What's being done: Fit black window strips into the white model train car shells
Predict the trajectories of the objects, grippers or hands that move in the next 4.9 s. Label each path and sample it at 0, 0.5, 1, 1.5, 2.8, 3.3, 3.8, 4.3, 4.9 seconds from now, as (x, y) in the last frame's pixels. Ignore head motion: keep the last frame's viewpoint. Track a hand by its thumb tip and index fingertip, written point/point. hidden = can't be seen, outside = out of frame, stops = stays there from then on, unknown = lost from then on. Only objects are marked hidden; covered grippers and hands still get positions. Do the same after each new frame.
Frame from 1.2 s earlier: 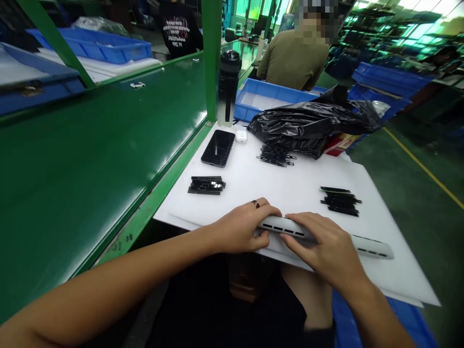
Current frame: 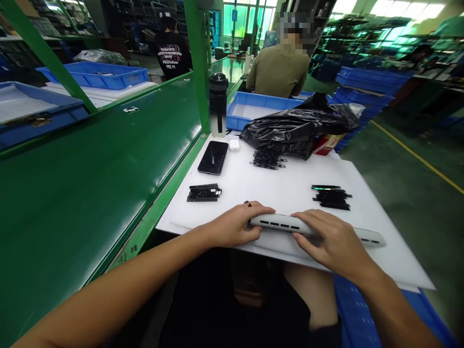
white model train car shell: (315, 229) (313, 230) (310, 227) (305, 224) (306, 224) (299, 226) (311, 234) (318, 237) (308, 230)
black window strip: hidden hidden hidden hidden (272, 219) (276, 225) (281, 230) (278, 234) (277, 221)
left hand: (260, 229)/(279, 213) (264, 232)/(281, 216) (267, 231)/(275, 210) (262, 213)/(269, 208) (261, 212)/(268, 215) (262, 219)/(268, 218) (267, 225)/(271, 224) (269, 232)/(272, 230) (268, 213)/(270, 214)
right hand: (296, 232)/(292, 217) (276, 229)/(273, 215) (297, 232)/(294, 217) (330, 184)/(323, 183) (277, 217)/(284, 221) (289, 223)/(290, 223) (295, 234)/(297, 236) (288, 238)/(290, 235) (289, 235)/(284, 221)

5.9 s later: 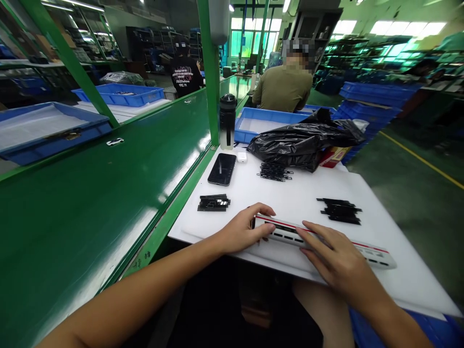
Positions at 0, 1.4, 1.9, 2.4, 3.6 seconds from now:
white model train car shell: (321, 243) (338, 248) (344, 251) (346, 251) (325, 221)
left hand: (277, 229)/(277, 217) (274, 242)/(283, 219) (286, 243)/(296, 232) (291, 246)/(291, 235) (274, 225)/(262, 216)

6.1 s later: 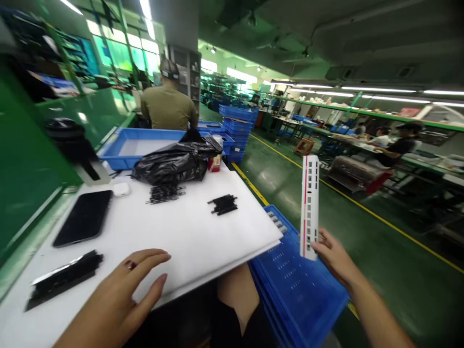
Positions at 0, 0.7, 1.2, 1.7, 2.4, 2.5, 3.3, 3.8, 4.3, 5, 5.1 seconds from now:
white model train car shell: (310, 207) (195, 230) (191, 240) (185, 242) (185, 244) (184, 241) (192, 240) (193, 242) (195, 247) (199, 248) (199, 248)
thin black window frame strip: hidden hidden hidden hidden (171, 196) (168, 209) (163, 252) (168, 256) (167, 264) (171, 268) (171, 268)
left hand: (166, 279)/(170, 256) (129, 240)/(136, 240) (148, 250)/(155, 243) (148, 251)/(155, 242) (143, 248)/(154, 243) (142, 248)/(154, 242) (147, 254)/(154, 244) (152, 259)/(153, 247) (155, 267)/(153, 255) (162, 271)/(159, 257) (161, 270)/(157, 253)

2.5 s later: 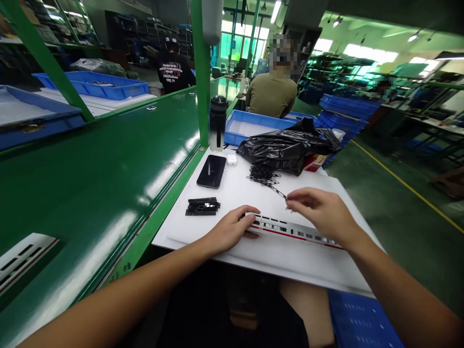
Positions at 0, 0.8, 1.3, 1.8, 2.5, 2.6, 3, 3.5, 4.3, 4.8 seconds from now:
white model train car shell: (296, 231) (303, 234) (303, 237) (303, 242) (305, 245) (305, 245) (297, 235) (296, 237) stops
thin black window frame strip: (278, 192) (270, 228) (273, 234) (270, 241) (271, 245) (271, 245) hidden hidden hidden hidden
left hand: (258, 215)/(262, 216) (259, 223)/(260, 216) (261, 229)/(259, 219) (263, 237)/(260, 225) (265, 243)/(264, 230) (266, 242)/(264, 226) (259, 219)/(258, 220) (259, 222)/(260, 221) (255, 217)/(260, 223) (260, 227)/(260, 226)
right hand: (288, 202)/(286, 199) (289, 235)/(278, 231) (283, 236)/(276, 226) (282, 241)/(276, 226) (279, 244)/(280, 233) (280, 244)/(280, 232) (274, 232)/(275, 219) (281, 183)/(277, 184) (283, 230)/(287, 231) (281, 233)/(285, 230)

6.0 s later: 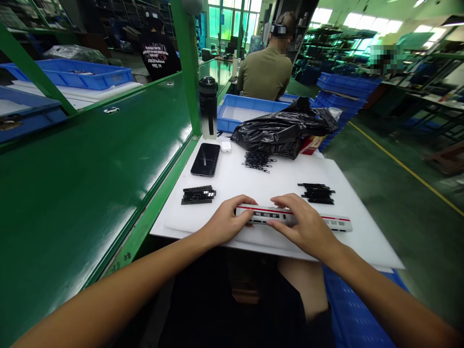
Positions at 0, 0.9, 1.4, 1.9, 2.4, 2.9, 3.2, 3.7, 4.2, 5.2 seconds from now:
white model train car shell: (293, 217) (298, 216) (282, 220) (270, 224) (288, 214) (298, 219) (297, 220) (296, 220) (301, 226) (304, 233)
black window strip: hidden hidden hidden hidden (262, 195) (264, 215) (266, 218) (270, 222) (268, 227) hidden
left hand: (254, 211)/(260, 208) (261, 218)/(257, 202) (262, 216)/(260, 205) (260, 218)/(259, 197) (251, 199)/(258, 203) (254, 207)/(260, 205) (255, 213)/(261, 207) (256, 218)/(264, 209) (251, 224)/(270, 213) (263, 237)/(269, 223)
right hand: (271, 220)/(270, 205) (283, 222)/(274, 206) (218, 194)/(217, 193) (202, 198)/(206, 203) (277, 202)/(271, 200) (277, 220)/(270, 218) (276, 220)/(272, 214) (285, 224)/(273, 209) (280, 229)/(274, 212) (279, 237)/(275, 221)

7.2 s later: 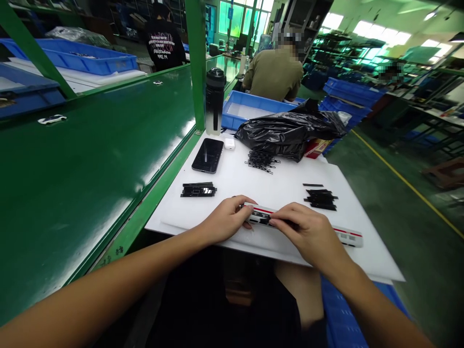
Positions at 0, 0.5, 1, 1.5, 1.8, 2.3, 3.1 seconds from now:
black window strip: (270, 218) (268, 215) (266, 218) (272, 227) (267, 227) (263, 228) (272, 226)
left hand: (256, 206)/(261, 209) (255, 206)/(261, 209) (253, 214)/(259, 209) (259, 223)/(254, 224) (262, 229)/(260, 223) (264, 231)/(264, 225) (259, 220)/(265, 209)
right hand: (275, 220)/(269, 219) (273, 219)/(265, 215) (273, 218)/(270, 207) (284, 228)/(279, 222) (288, 230)/(286, 232) (272, 229)/(271, 228) (289, 232)/(286, 213)

